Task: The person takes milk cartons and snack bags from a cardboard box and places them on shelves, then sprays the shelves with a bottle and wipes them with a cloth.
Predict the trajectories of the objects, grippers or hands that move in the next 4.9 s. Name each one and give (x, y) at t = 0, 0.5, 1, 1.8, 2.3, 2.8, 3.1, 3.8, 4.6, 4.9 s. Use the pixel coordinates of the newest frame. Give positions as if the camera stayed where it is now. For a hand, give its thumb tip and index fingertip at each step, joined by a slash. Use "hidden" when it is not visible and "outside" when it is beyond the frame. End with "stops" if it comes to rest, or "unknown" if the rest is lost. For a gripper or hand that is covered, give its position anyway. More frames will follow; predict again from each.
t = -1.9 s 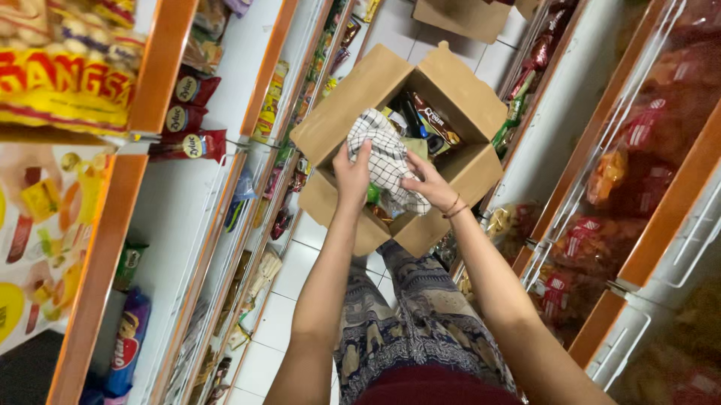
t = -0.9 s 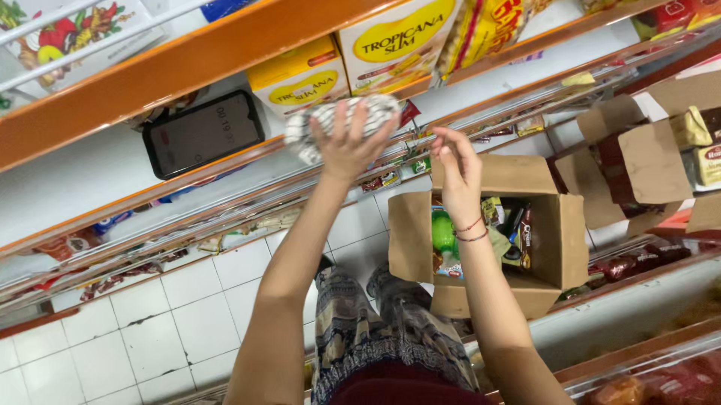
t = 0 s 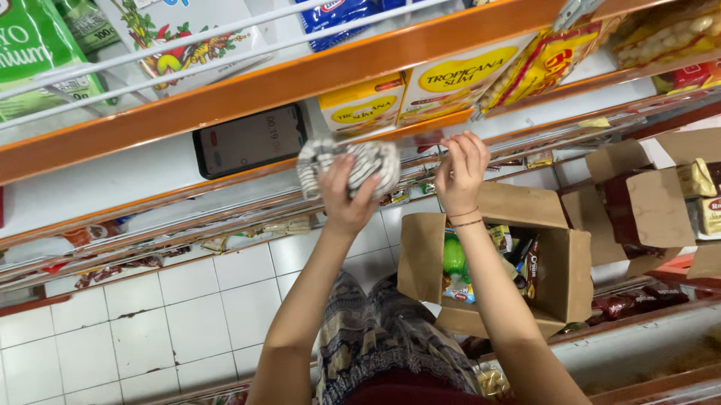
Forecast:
white checkered cloth: (349, 166) (405, 150) (274, 184) (245, 184) (82, 230) (139, 215) (33, 253) outside outside outside
left hand: (381, 186)/(373, 179) (427, 171)/(428, 133) (311, 187)/(288, 164) (262, 186)/(258, 176) (123, 213)/(72, 225) (185, 222)/(144, 197) (87, 248)/(47, 233) (24, 269)/outside (24, 248)/outside outside
right hand: (449, 156)/(445, 140) (477, 166)/(482, 142) (395, 172)/(388, 158) (267, 191)/(251, 182) (191, 203)/(161, 192) (200, 201)/(184, 199) (195, 202)/(181, 203) (62, 250)/(35, 249) outside outside

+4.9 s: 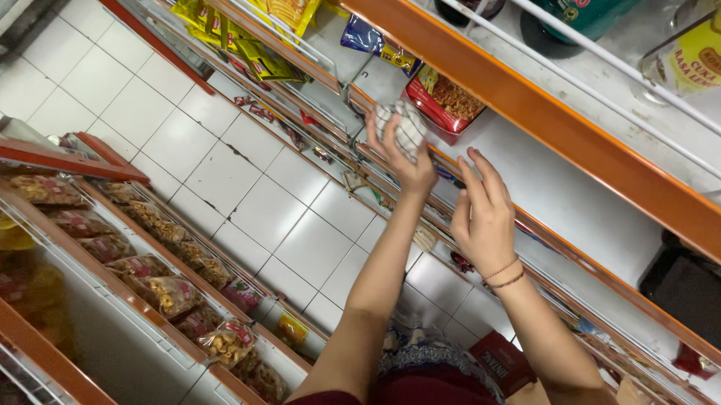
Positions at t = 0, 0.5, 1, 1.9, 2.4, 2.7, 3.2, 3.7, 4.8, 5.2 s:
white checkered cloth: (401, 129) (411, 154) (424, 161) (465, 198) (530, 244) (589, 284) (665, 347) outside outside outside
left hand: (422, 134)/(394, 114) (439, 161)/(404, 149) (457, 175)/(426, 157) (477, 221)/(490, 217) (536, 262)/(563, 266) (587, 299)/(625, 309) (653, 362)/(700, 374) outside outside outside
right hand: (467, 195)/(462, 160) (471, 196)/(471, 153) (468, 194)/(456, 166) (552, 245)/(554, 239) (618, 303)/(629, 301) (652, 352)/(670, 348) outside outside outside outside

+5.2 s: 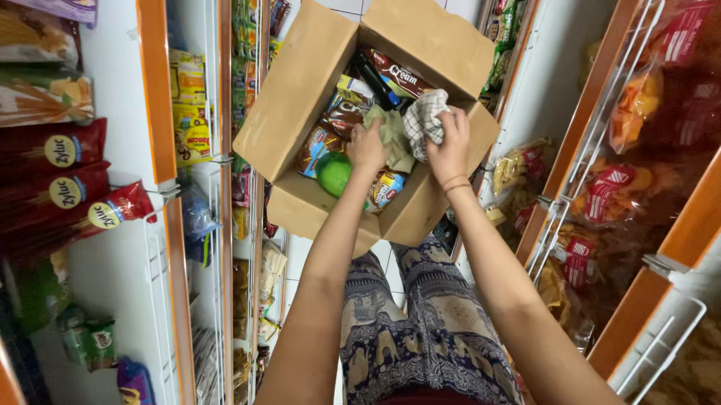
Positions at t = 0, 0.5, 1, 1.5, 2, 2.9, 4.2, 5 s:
olive green cloth: (391, 135) (328, 144) (304, 193) (296, 200) outside outside outside (369, 380)
brown and blue Malkist cracker pack: (386, 188) (386, 188) (380, 184) (377, 174) (383, 333) (367, 344) (368, 299) (472, 197)
left hand: (394, 146)/(379, 122) (325, 153)/(317, 139) (300, 199)/(291, 182) (306, 202)/(302, 189) (350, 404)/(296, 331) outside/(266, 393) outside/(332, 393) (384, 310)/(382, 275)
right hand: (430, 135)/(437, 118) (388, 155)/(398, 128) (387, 191)/(392, 157) (386, 181)/(397, 137) outside/(414, 252) (398, 356)/(365, 281) (435, 298)/(343, 238) (535, 191)/(479, 142)

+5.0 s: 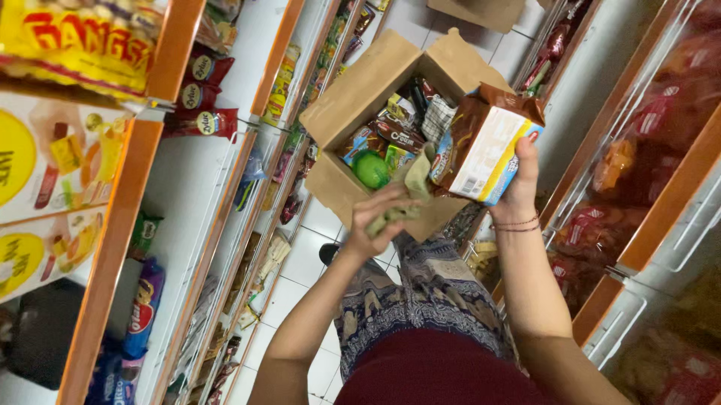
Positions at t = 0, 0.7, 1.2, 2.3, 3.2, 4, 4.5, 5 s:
white checkered cloth: (438, 118) (438, 118) (438, 118) (378, 130) (289, 166) (384, 221) (378, 190) (385, 134)
olive green cloth: (408, 194) (367, 140) (357, 142) (357, 142) (357, 142) (357, 142) (357, 142) hidden
brown and blue Malkist cracker pack: (484, 146) (525, 171) (478, 165) (424, 169) (350, 200) (388, 142) (439, 155) (497, 129)
left hand: (404, 220)/(408, 195) (386, 152)/(376, 139) (453, 144)/(437, 116) (393, 146)/(359, 104) (314, 201)/(293, 171) (403, 259)/(377, 206) (384, 230)/(370, 183) (389, 159)/(376, 137)
right hand: (526, 141)/(496, 117) (541, 152)/(507, 134) (505, 157)/(482, 144) (421, 170)/(413, 151) (342, 210)/(355, 118) (410, 167)/(402, 141) (460, 132)/(408, 111) (521, 130)/(496, 109)

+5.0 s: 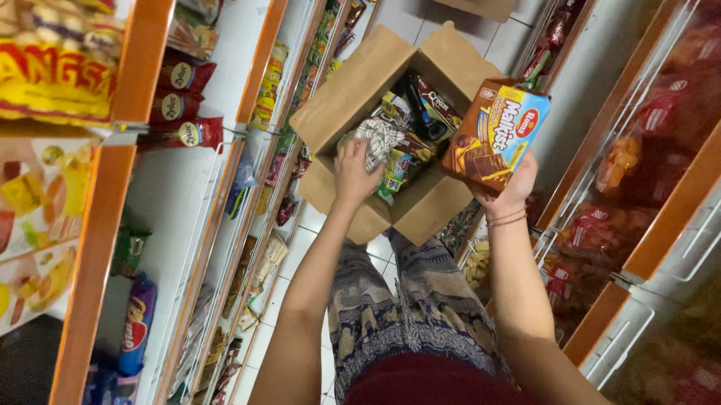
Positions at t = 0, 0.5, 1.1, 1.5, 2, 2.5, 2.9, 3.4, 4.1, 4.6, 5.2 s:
white checkered cloth: (379, 139) (365, 154) stops
brown and blue Malkist cracker pack: (496, 135) (522, 167) (479, 167) (467, 153) (438, 140) (432, 142) (448, 140) (427, 155) (318, 245) (203, 360) outside
black barcode scanner: (421, 110) (421, 110) (420, 116) (412, 112) (405, 203) (398, 215) (372, 163) (362, 134) hidden hidden (358, 138)
left hand: (384, 164)/(369, 141) (405, 135)/(413, 105) (424, 124)/(426, 119) (405, 117)/(410, 116) (393, 239)/(403, 209) (382, 248)/(396, 219) (378, 194)/(368, 169) (372, 159)/(352, 135) (302, 269)/(262, 214) outside outside
right hand: (521, 135)/(495, 113) (534, 155)/(499, 135) (505, 161)/(481, 145) (492, 163)/(471, 138) (449, 136)/(433, 116) (441, 137)/(425, 117) (456, 137)/(448, 116) (422, 166)/(430, 127) (351, 247)/(351, 183) (253, 351)/(214, 280) outside

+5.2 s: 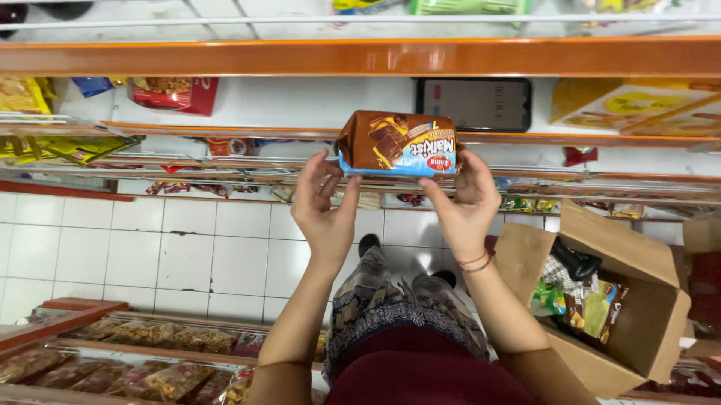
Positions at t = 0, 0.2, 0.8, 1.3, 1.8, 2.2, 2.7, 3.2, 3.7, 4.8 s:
brown and blue Malkist cracker pack: (398, 144) (365, 113) (361, 110) (357, 102) (357, 102) (357, 102) hidden hidden hidden hidden
yellow-green snack packet: (597, 308) (597, 308) (597, 308) (597, 308) (597, 308) (597, 308) (597, 308) (597, 308) (590, 297) (692, 333)
left hand: (355, 181)/(330, 155) (320, 147)/(309, 139) (319, 118)/(313, 113) (322, 135)/(308, 128) (491, 210)/(498, 200) (600, 282)/(612, 279) (605, 314)/(615, 313) (566, 310)/(586, 315) (582, 283)/(594, 283) (698, 327)/outside
right hand: (425, 181)/(458, 147) (399, 147)/(423, 118) (392, 118)/(402, 106) (396, 127)/(407, 113) (521, 198)/(538, 192) (627, 301)/(648, 302) (631, 352)/(645, 355) (617, 338)/(629, 339) (619, 332)/(629, 333) (655, 332)/(661, 334)

